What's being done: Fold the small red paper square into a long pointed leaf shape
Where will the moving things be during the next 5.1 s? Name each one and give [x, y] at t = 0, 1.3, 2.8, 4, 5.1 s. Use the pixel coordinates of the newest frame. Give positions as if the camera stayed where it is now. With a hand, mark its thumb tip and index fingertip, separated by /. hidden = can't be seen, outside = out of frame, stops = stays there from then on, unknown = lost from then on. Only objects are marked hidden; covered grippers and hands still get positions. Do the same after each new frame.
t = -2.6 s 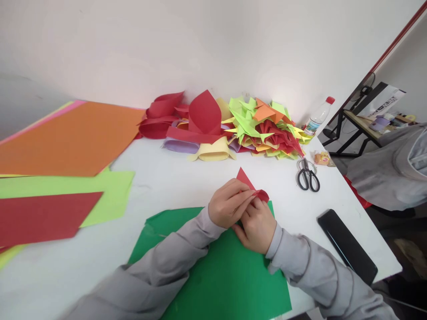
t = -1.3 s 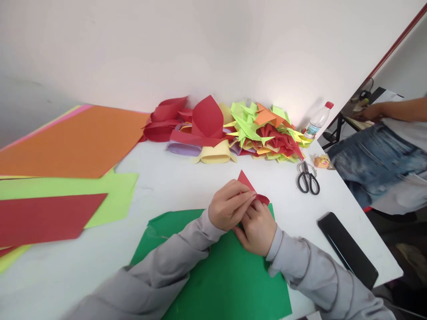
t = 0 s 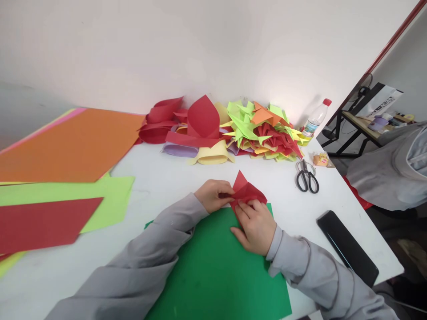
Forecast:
left hand: [234, 198]/[235, 200] [228, 202]/[229, 206] [236, 195]/[242, 195] [240, 202]/[242, 195] [252, 235]/[244, 196]
right hand: [231, 229]/[233, 205] [231, 230]/[234, 205] [231, 238]/[236, 216] [241, 257]/[244, 240] [253, 228]/[244, 223]

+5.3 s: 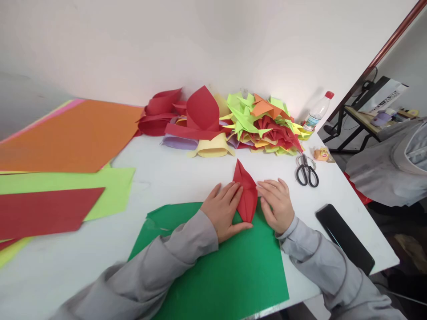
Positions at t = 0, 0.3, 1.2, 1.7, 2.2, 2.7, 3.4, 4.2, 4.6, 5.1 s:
left hand: [252, 225]/[244, 189] [244, 204]/[244, 190] [242, 196]/[247, 182] [243, 196]/[243, 176] [244, 195]/[245, 171] [244, 195]/[244, 172] [244, 195]/[244, 173] [242, 190]/[243, 171] stops
right hand: [264, 199]/[254, 189] [261, 194]/[253, 185] [249, 175]/[245, 168] [247, 176]/[244, 166] [245, 179]/[245, 165] [246, 179]/[245, 166] [243, 181]/[245, 166] [240, 195]/[242, 175] [241, 198]/[243, 177] [240, 199]/[244, 178]

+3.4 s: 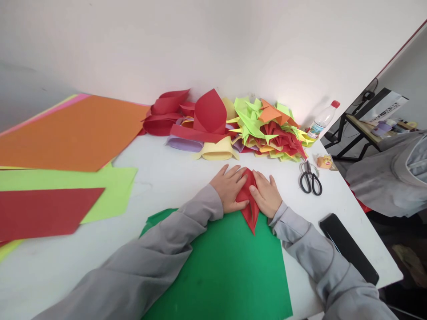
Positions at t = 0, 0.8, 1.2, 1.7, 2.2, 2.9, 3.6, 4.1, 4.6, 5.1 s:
left hand: [247, 201]/[248, 178] [245, 196]/[247, 176] [245, 195]/[249, 175] [246, 196]/[248, 176] [246, 196]/[249, 176] [246, 192]/[252, 177] [253, 202]/[256, 180] [260, 215]/[256, 183] [263, 227]/[256, 188] [259, 235]/[257, 189]
right hand: [248, 186]/[250, 171] [244, 201]/[246, 180] [245, 204]/[247, 183] [244, 205]/[249, 184] [251, 204]/[254, 182] [252, 223]/[251, 197] [258, 212]/[255, 207] [257, 209]/[253, 197] stops

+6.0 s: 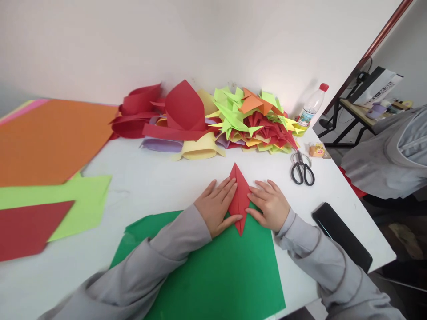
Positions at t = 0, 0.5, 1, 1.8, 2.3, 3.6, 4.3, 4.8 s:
small red folded paper: [240, 198] [239, 198] [241, 198] [240, 195] [241, 198] [237, 213] [237, 206] [248, 210]
left hand: [242, 216]/[239, 185] [241, 212]/[241, 187] [241, 211]/[241, 186] [241, 212]/[241, 186] [242, 212]/[241, 186] [239, 209]/[243, 196] [237, 200]/[232, 171] [237, 199]/[234, 187]
right hand: [247, 209]/[246, 196] [243, 219]/[242, 206] [236, 252]/[239, 237] [247, 234]/[232, 231] [247, 257]/[248, 259] [246, 201]/[241, 183] [245, 194]/[238, 187] [246, 193]/[249, 174]

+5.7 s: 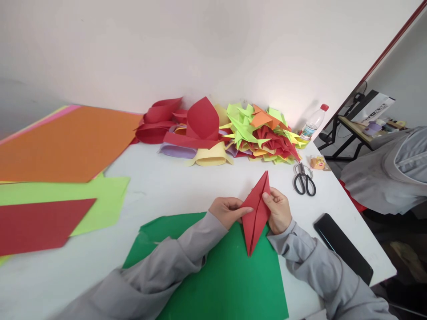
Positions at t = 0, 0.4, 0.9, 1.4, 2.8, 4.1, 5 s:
small red folded paper: [256, 212] [258, 213] [255, 216] [257, 219] [250, 232] [249, 237] [250, 238]
left hand: [255, 208]/[248, 213] [255, 209]/[254, 208] [252, 205]/[253, 208] [253, 208]/[254, 215] [259, 214]/[250, 225] [259, 217]/[248, 229] [259, 221]/[250, 230]
right hand: [263, 194]/[260, 190] [260, 194]/[261, 196] [260, 193]/[261, 197] [261, 191]/[262, 195] [255, 198]/[252, 201] [265, 190]/[257, 194] [269, 188]/[266, 205]

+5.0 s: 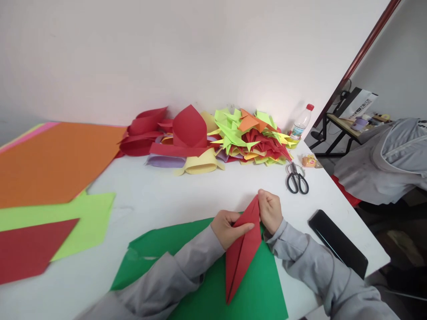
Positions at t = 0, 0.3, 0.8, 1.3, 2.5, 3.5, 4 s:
small red folded paper: [244, 243] [243, 239] [241, 238] [240, 233] [235, 223] [238, 234] [240, 246]
left hand: [253, 225]/[245, 234] [251, 221]/[247, 228] [249, 216]/[242, 227] [246, 212]/[244, 218] [238, 203]/[236, 203] [233, 195]/[235, 199] [241, 204]/[245, 211]
right hand: [260, 190]/[259, 208] [251, 198]/[257, 213] [247, 202]/[256, 216] [249, 201]/[257, 218] [240, 219]/[257, 228] [241, 215]/[249, 228] [238, 216]/[252, 225]

